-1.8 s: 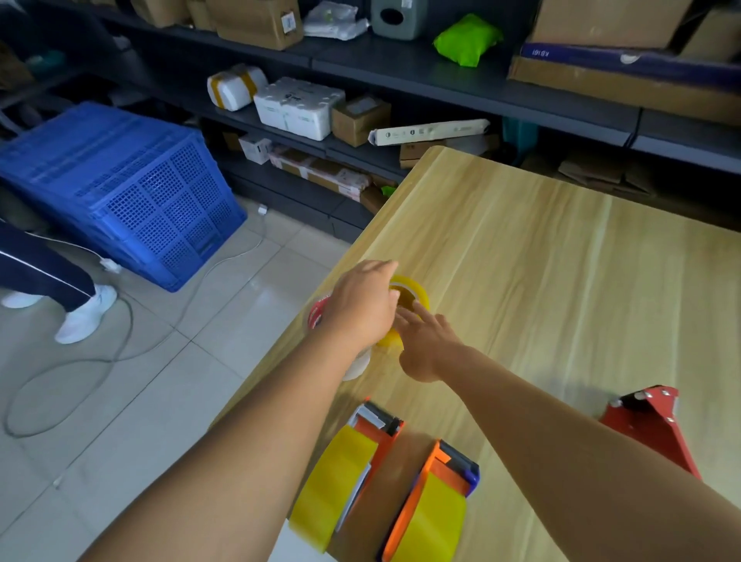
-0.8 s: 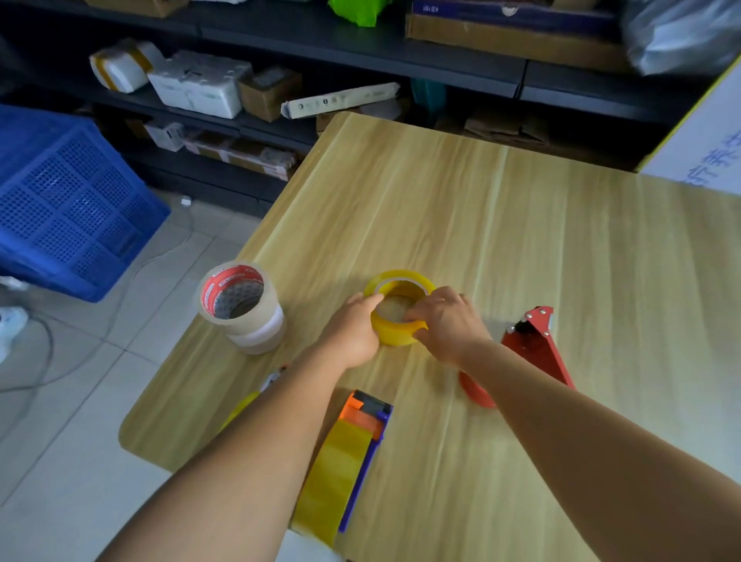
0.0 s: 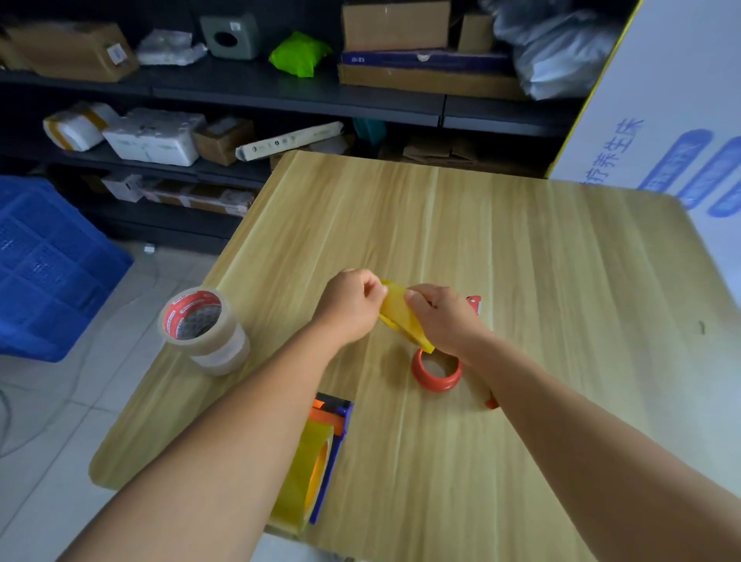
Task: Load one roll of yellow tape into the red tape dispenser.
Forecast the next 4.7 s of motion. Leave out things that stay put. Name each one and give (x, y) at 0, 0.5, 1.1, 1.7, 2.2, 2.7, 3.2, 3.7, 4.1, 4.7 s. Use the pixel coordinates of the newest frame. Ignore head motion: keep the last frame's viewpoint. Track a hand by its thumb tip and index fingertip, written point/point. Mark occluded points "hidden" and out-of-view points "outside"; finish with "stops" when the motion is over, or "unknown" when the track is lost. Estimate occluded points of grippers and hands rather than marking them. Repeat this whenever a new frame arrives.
yellow tape roll: (404, 315) (431, 340) (439, 360) (446, 345) (438, 341) (437, 343) (443, 344) (474, 345) (488, 362) (483, 359)
red tape dispenser: (452, 357) (452, 357) (452, 357) (452, 357) (452, 357) (452, 357) (463, 320) (492, 333) (491, 366) (458, 342)
left hand: (381, 284)/(378, 295) (404, 298)/(393, 314) (404, 336)/(411, 353) (404, 324)/(410, 336) (388, 331)/(401, 341) (402, 363)/(407, 343) (404, 341)/(406, 346) (465, 315)/(458, 320) (479, 328)/(471, 331) (428, 290)/(428, 293)
right hand: (409, 291)/(412, 317) (434, 319)/(452, 288) (445, 329)/(454, 316) (465, 328)/(469, 313) (411, 355)/(467, 300) (421, 372)/(455, 302) (418, 370)/(444, 351) (454, 340)/(465, 350) (461, 363)/(464, 360) (478, 384)/(472, 364)

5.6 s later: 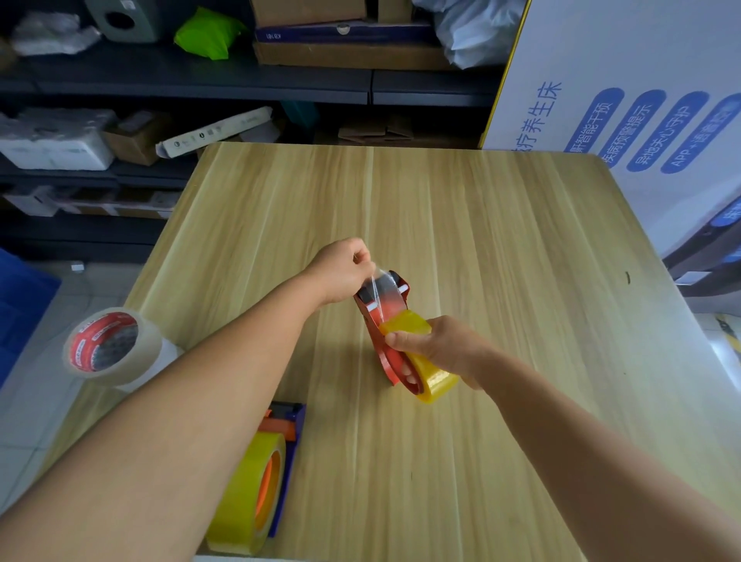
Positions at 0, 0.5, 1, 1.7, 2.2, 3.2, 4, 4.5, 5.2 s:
yellow tape roll: (420, 356) (421, 350) (416, 334) (414, 275) (421, 285) (431, 298) (449, 323) (401, 396) (406, 454)
red tape dispenser: (388, 327) (386, 321) (393, 298) (416, 225) (429, 231) (421, 254) (439, 289) (338, 398) (330, 514)
left hand: (369, 265)/(367, 268) (350, 260)/(353, 261) (363, 210)/(366, 218) (401, 67)/(398, 90) outside (300, 115)/(300, 121) (338, 246)/(336, 234) (277, 291)/(276, 280) (323, 342)/(323, 321)
right hand: (381, 335)/(404, 342) (384, 324)/(406, 351) (384, 311)/(395, 339) (378, 302)/(392, 289) (389, 302)/(396, 292) (418, 358)/(419, 334) (436, 380)/(425, 348) (386, 390)/(403, 356) (434, 397)/(418, 372)

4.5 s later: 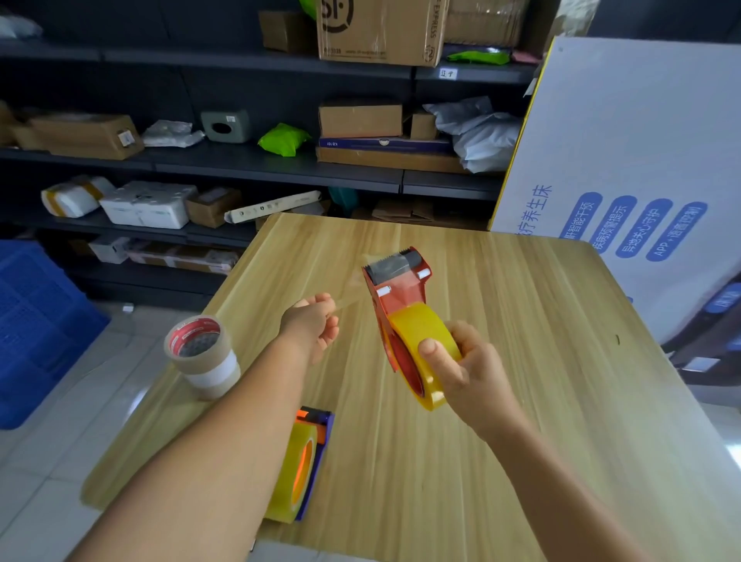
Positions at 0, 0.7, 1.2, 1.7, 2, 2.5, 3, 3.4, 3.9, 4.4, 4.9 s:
yellow tape roll: (424, 353) (427, 374) (416, 374) (398, 377) (397, 376) (408, 384) (431, 439) (467, 431) (461, 424) (447, 413) (441, 432)
red tape dispenser: (398, 307) (401, 336) (393, 337) (377, 341) (375, 339) (385, 355) (399, 403) (430, 395) (424, 393) (411, 383) (412, 410)
left hand: (331, 307)/(332, 298) (361, 349)/(363, 330) (350, 343)/(373, 339) (348, 361)/(351, 336) (316, 343)/(348, 338) (362, 405)/(369, 394) (375, 369)/(355, 342) (400, 358)/(400, 363) (378, 376)/(380, 363) (393, 355)/(385, 360) (382, 429)/(379, 418)
right hand: (415, 341)/(425, 334) (445, 334)/(436, 324) (436, 328)/(427, 321) (419, 326)/(409, 323) (418, 322)/(409, 322) (434, 314)/(423, 323) (454, 358)/(442, 370) (488, 353)/(477, 358) (476, 346)/(466, 353) (461, 336)/(452, 344) (453, 356)/(444, 365)

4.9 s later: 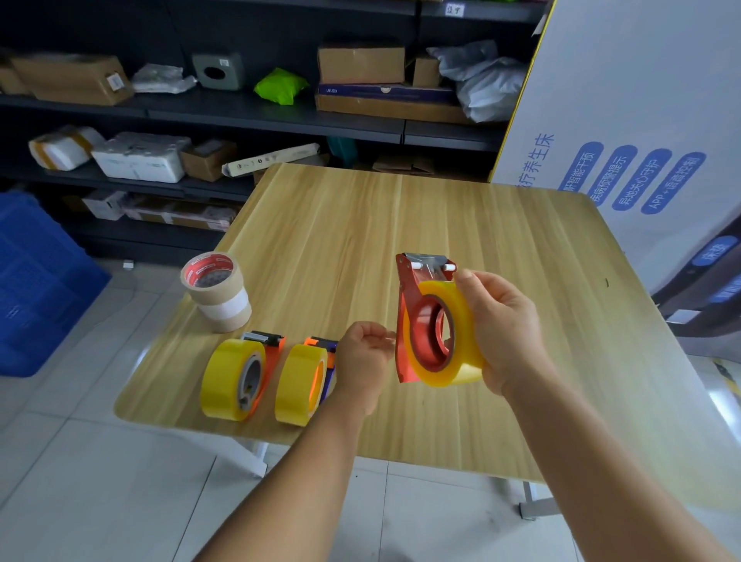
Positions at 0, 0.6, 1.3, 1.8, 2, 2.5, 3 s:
yellow tape roll: (445, 333) (411, 384) (377, 391) (366, 389) (361, 387) (363, 390) (366, 391)
red tape dispenser: (419, 315) (391, 385) (365, 397) (359, 398) (355, 397) (359, 397) (363, 396)
left hand: (389, 346)/(386, 335) (384, 410)/(381, 401) (363, 414)/(368, 399) (358, 396)/(363, 386) (354, 387)/(352, 379) (347, 395)/(359, 395) (354, 383)/(357, 361)
right hand: (458, 266)/(449, 276) (422, 323)/(412, 335) (389, 334)/(384, 345) (375, 336)/(375, 345) (369, 332)/(371, 342) (367, 340)/(370, 347) (367, 353)/(382, 342)

